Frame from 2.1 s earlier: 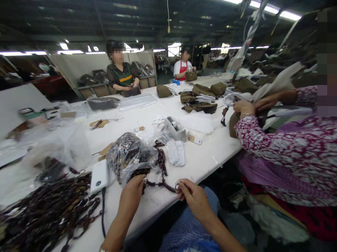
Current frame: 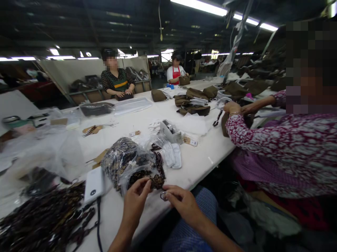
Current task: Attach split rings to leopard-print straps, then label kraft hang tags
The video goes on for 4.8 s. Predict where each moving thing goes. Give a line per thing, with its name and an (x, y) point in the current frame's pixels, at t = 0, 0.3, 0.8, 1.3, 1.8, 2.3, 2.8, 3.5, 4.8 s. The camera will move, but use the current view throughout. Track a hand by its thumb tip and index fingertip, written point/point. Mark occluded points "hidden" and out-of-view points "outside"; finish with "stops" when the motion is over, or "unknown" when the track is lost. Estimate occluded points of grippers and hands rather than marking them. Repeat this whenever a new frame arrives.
metal split ring: (164, 196) (172, 191) hidden hidden hidden hidden (175, 191) (178, 189) (174, 194)
dark brown braided strap: (160, 187) (160, 186) (161, 184) (160, 187) (160, 188) (160, 187) (167, 190) (160, 187) (161, 187)
leopard-print flower charm: (157, 182) (167, 188) (167, 198) (168, 198) (168, 198) (168, 199) hidden hidden hidden
left hand: (151, 182)/(151, 180) (160, 190)/(164, 190) (168, 192)/(170, 193) (167, 193)/(170, 195) (167, 194)/(170, 198) (169, 193)/(171, 196) (160, 186)/(161, 186) (172, 196)/(174, 196) (169, 199)/(171, 198)
right hand: (166, 194)/(163, 198) (172, 189)/(170, 194) (172, 203)/(167, 205) (175, 203)/(170, 205) (175, 203)/(171, 205) (175, 204)/(172, 206) (177, 191)/(174, 196) (178, 186)/(176, 193) (176, 190)/(176, 193)

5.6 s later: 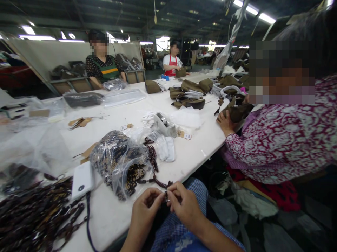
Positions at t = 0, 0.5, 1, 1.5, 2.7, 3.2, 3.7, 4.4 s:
metal split ring: (167, 197) (184, 177) (178, 181) (175, 186) hidden hidden hidden hidden
dark brown braided strap: (155, 181) (152, 181) (172, 182) hidden hidden hidden hidden hidden
bunch of braided straps: (153, 157) (153, 157) (153, 157) (153, 157) (153, 157) (153, 157) (154, 151) (156, 167)
left hand: (165, 196)/(164, 199) (167, 189)/(171, 187) (167, 183)/(168, 184) (170, 187)/(172, 187) (96, 188)/(91, 178) (150, 173)/(155, 166) (159, 162)/(162, 158) (152, 173)/(158, 176)
right hand: (168, 193)/(167, 196) (186, 174)/(185, 177) (180, 176)/(180, 181) (175, 179)/(176, 185) (168, 188)/(164, 183) (165, 166)/(159, 162) (170, 162)/(165, 161) (170, 162)/(165, 161)

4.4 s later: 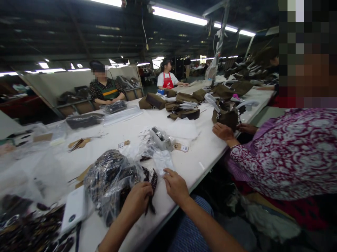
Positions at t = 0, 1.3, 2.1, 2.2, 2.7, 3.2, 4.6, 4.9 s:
bunch of braided straps: (151, 188) (156, 201) (158, 207) stops
metal split ring: hidden hidden (171, 199) (171, 199) (169, 212) (175, 216) hidden hidden
leopard-print flower charm: hidden hidden hidden hidden hidden (131, 199) (167, 225) (169, 230)
left hand: (147, 194)/(154, 197) (157, 179)/(155, 179) (170, 201)/(172, 202) (168, 202)/(171, 203) (165, 210)/(168, 208) (131, 204)/(132, 198) (167, 215)/(170, 216) (169, 219)/(170, 220)
right hand: (167, 180)/(162, 179) (167, 180)/(162, 180) (176, 200)/(172, 198) (175, 200)/(172, 198) (170, 209)/(165, 214) (174, 211)/(175, 215) (174, 227)/(168, 232) (173, 230)/(169, 232)

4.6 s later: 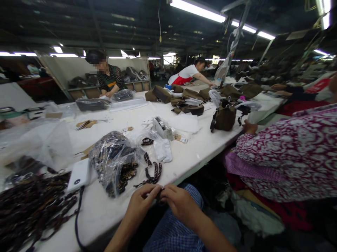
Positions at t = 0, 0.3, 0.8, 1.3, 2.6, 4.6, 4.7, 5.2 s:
metal split ring: hidden hidden (166, 188) (166, 189) (174, 184) hidden hidden hidden
left hand: (159, 187)/(162, 190) (161, 191)/(161, 193) (153, 185)/(153, 187) (159, 194)/(162, 195) (161, 164)/(163, 164) (30, 186)/outside (60, 185)/(48, 175) (134, 175)/(138, 170)
right hand: (164, 198)/(159, 201) (163, 201)/(159, 202) (168, 185)/(167, 187) (167, 185)/(165, 186) (176, 180)/(174, 181) (168, 189)/(166, 177) (167, 189)/(164, 179) (167, 186)/(161, 182)

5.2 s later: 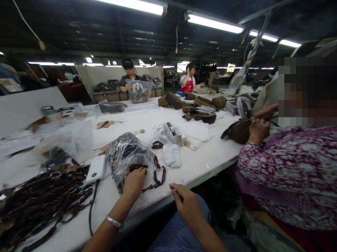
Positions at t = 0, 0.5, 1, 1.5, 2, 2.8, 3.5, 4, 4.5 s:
metal split ring: hidden hidden hidden hidden (173, 177) (170, 182) (168, 189) (169, 199) (163, 203)
left hand: (143, 176)/(147, 171) (152, 166)/(155, 167) (156, 165)/(155, 161) (158, 158)/(156, 160) (169, 174)/(170, 176) (168, 183)/(167, 181) (168, 186)/(169, 186) (152, 188)/(153, 185) (141, 200)/(141, 191)
right hand: (174, 191)/(169, 185) (159, 185)/(156, 180) (160, 184)/(157, 181) (161, 182)/(158, 180) (175, 176)/(173, 178) (175, 181)/(171, 185) (170, 186)/(167, 189) (171, 197)/(168, 197) (165, 199)/(162, 200)

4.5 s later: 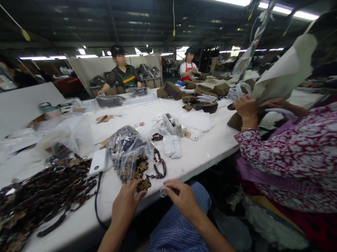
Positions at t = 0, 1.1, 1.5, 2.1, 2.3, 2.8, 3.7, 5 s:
metal split ring: (164, 192) (162, 187) (166, 184) (166, 180) (167, 180) (169, 177) (171, 167) (168, 172)
leopard-print flower charm: (144, 184) (160, 182) (147, 188) (163, 191) (164, 191) hidden hidden hidden
left hand: (143, 190)/(143, 181) (153, 184)/(152, 183) (155, 185)/(156, 183) (163, 188)/(164, 185) (164, 189)/(166, 188) (166, 185)/(168, 182) (167, 175)/(170, 172) (170, 170)/(167, 169)
right hand: (165, 188)/(162, 189) (163, 186)/(161, 188) (167, 180)/(165, 183) (168, 177)/(165, 176) (169, 177)/(167, 178) (171, 173)/(169, 177) (173, 165)/(171, 167) (171, 171)/(168, 172)

